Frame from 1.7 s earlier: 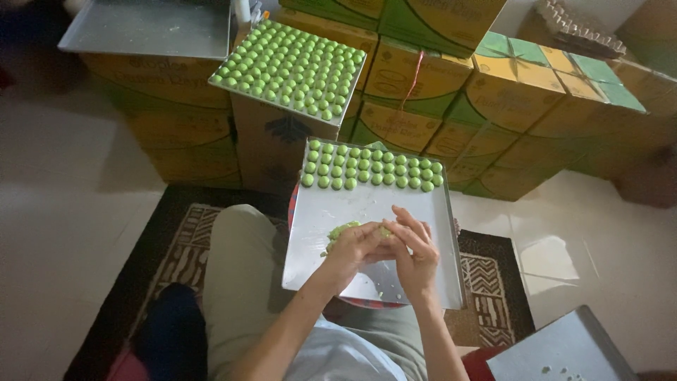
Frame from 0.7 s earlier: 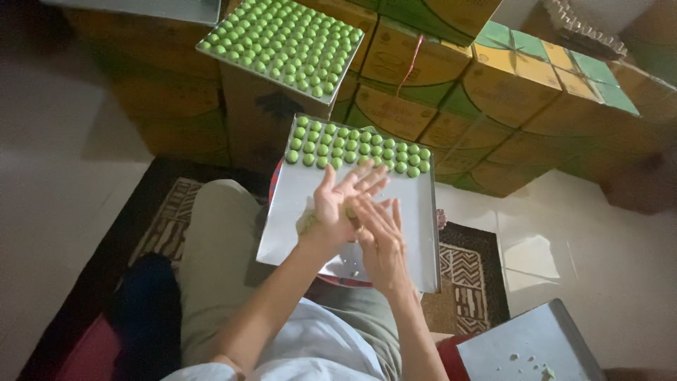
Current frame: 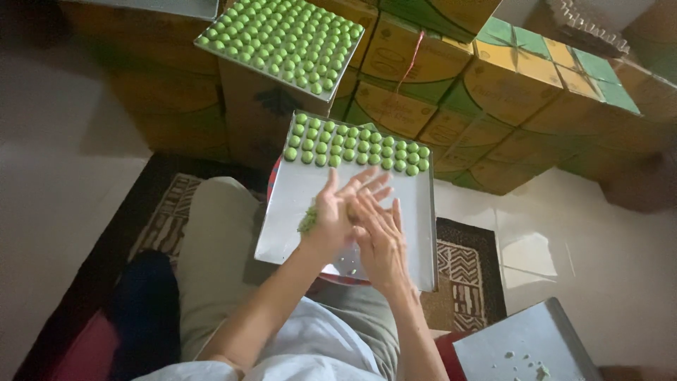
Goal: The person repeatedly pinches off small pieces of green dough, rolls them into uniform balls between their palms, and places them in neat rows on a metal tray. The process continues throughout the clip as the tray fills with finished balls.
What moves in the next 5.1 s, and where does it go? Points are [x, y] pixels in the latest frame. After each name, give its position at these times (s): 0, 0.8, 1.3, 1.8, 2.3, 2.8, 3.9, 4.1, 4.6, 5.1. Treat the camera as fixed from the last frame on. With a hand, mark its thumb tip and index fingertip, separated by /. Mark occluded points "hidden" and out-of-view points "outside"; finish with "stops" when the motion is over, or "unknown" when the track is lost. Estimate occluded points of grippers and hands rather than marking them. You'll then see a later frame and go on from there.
green dough ball: [351, 212] [359, 210] [364, 209] [368, 195] [361, 191] [364, 191] [376, 209] [375, 210] hidden hidden
left hand: [330, 166]/[375, 166] [331, 166]/[372, 164] [344, 172]/[386, 170] [363, 181]/[374, 190] [358, 184]/[364, 180] [365, 194]/[367, 180] [375, 201]/[389, 201] [373, 203]/[385, 195] [351, 186]/[388, 180] [321, 177]/[366, 168]
right hand: [351, 227]/[351, 198] [358, 239]/[336, 218] [361, 218]/[363, 192] [388, 208]/[400, 181] [364, 231]/[363, 225] [373, 226]/[369, 227] [370, 217]/[377, 202] [369, 215]/[378, 192] [346, 231]/[343, 199] [352, 242]/[346, 206]

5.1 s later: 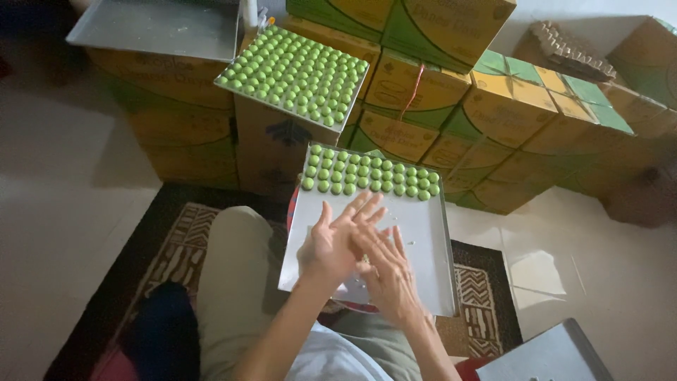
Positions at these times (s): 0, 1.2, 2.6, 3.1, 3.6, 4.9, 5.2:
green dough ball: hidden hidden [380, 227] [384, 229] hidden [380, 221] [385, 204]
left hand: [327, 200]/[369, 190] [337, 204]/[382, 200] [379, 211]/[401, 214] [378, 213]/[396, 232] [336, 202]/[377, 199] [365, 205]/[388, 205] [336, 201]/[343, 190]
right hand: [359, 262]/[352, 227] [361, 277]/[338, 238] [369, 239]/[385, 210] [369, 240]/[380, 220] [357, 268]/[336, 239] [378, 227]/[381, 212] [378, 212]/[384, 194]

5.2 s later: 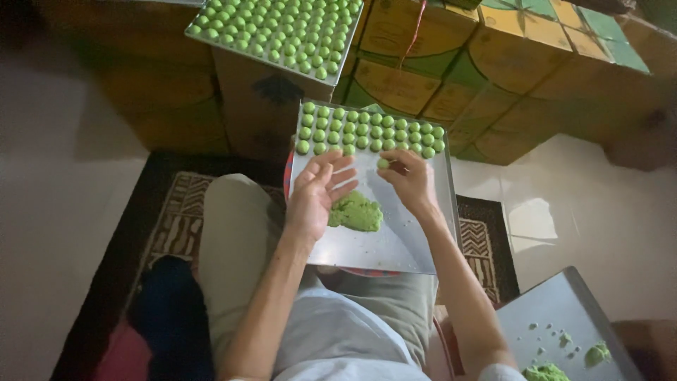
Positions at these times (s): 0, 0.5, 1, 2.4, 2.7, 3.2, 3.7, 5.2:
green dough ball: [383, 164] [368, 158] stops
green dough ball: hidden hidden hidden hidden hidden [342, 257] [342, 257] [376, 200]
large lump of green dough: [355, 213] [355, 213] [355, 213] [355, 213] [351, 209] [364, 231] [376, 215] [390, 227]
left hand: [330, 165]/[338, 151] [314, 163]/[322, 151] [316, 165]/[324, 153] [343, 168]/[346, 156] [332, 167]/[336, 154] [334, 170]/[338, 157] [336, 172]/[341, 161] [379, 204]/[379, 191]
right hand: [376, 173]/[382, 153] [363, 168]/[364, 153] [366, 166]/[365, 156] [354, 238]/[360, 188] [347, 227]/[348, 190] [362, 237]/[355, 214] [378, 203]/[375, 197] [384, 206]/[385, 193]

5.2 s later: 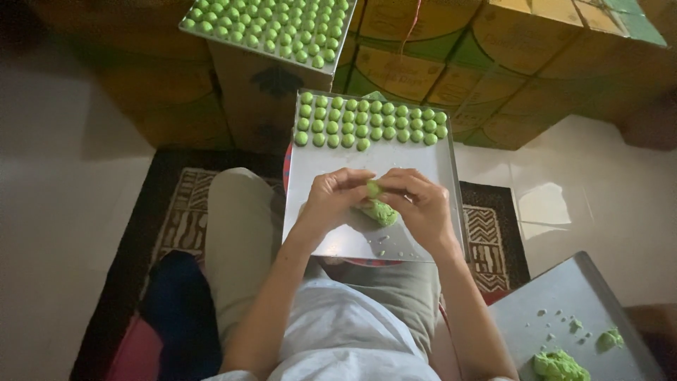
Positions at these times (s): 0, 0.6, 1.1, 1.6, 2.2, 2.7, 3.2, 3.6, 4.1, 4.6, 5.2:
left hand: [375, 193]/[375, 180] [365, 184]/[371, 171] [371, 186]/[379, 177] [380, 193]/[387, 189] [380, 194]/[390, 191] [368, 182]/[376, 175] [378, 190]/[384, 182] [368, 184]/[376, 174] [377, 194]/[386, 188] [372, 185]/[387, 194] [377, 184]/[391, 199]
right hand: [379, 196]/[379, 181] [387, 195]/[391, 181] [377, 193]/[380, 183] [376, 198]/[380, 189] [372, 201]/[375, 193] [398, 189]/[392, 190] [376, 195]/[379, 186] [400, 185]/[394, 185] [373, 201]/[376, 189] [372, 205]/[374, 179] [382, 198]/[379, 183]

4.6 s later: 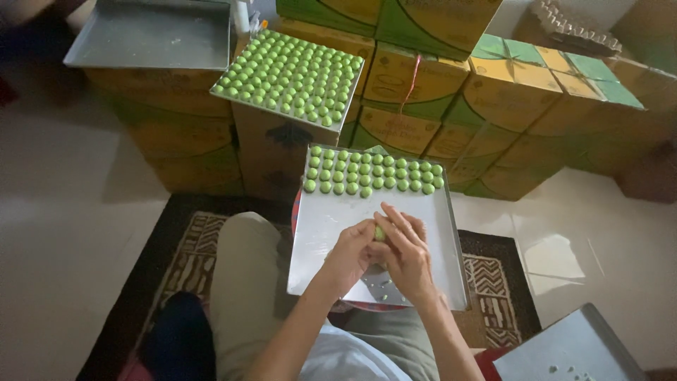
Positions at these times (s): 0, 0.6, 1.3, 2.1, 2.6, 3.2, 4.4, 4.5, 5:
left hand: [375, 223]/[388, 231] [379, 221]/[392, 235] [377, 225]/[389, 228] [340, 212]/[380, 201] [331, 208]/[372, 198] [335, 209]/[378, 200] [367, 211]/[396, 207] [379, 221]/[399, 224] [383, 221]/[394, 245]
right hand: [374, 241]/[376, 217] [384, 235]/[381, 220] [379, 241]/[379, 219] [351, 280]/[339, 238] [357, 278]/[349, 237] [358, 282]/[340, 250] [374, 246]/[380, 225] [375, 245]/[385, 220] [369, 250]/[382, 228]

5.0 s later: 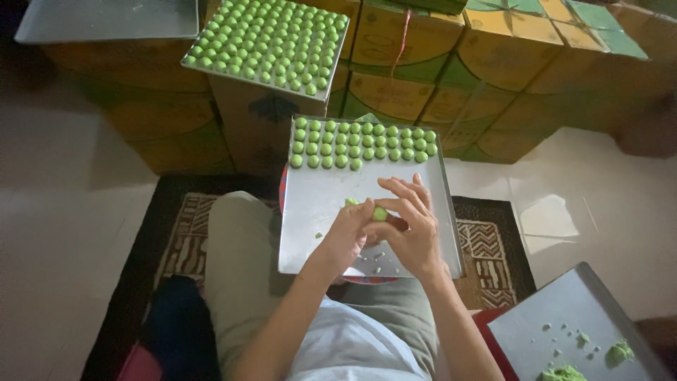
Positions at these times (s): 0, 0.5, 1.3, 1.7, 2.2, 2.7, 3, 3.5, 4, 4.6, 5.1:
green dough ball: [380, 214] [370, 215] [355, 218] [368, 210] [387, 173] [376, 172] stops
small piece of green dough: hidden hidden hidden hidden hidden hidden hidden hidden [356, 210] [395, 187] [391, 199]
left hand: [374, 196]/[387, 220] [324, 188]/[361, 176] [326, 183]/[369, 173] [361, 197]/[381, 202] [322, 184]/[334, 175] [313, 186]/[325, 176] [315, 186]/[326, 177] [316, 185]/[324, 175] [321, 185]/[328, 177] stops
right hand: [361, 228]/[373, 204] [361, 264]/[332, 229] [350, 230]/[350, 205] [358, 221]/[364, 198] [380, 181]/[385, 164] [375, 182]/[373, 165] [377, 176]/[371, 167] [353, 223]/[348, 207] [356, 212]/[346, 203] [397, 191]/[393, 174] [390, 202]/[383, 194]

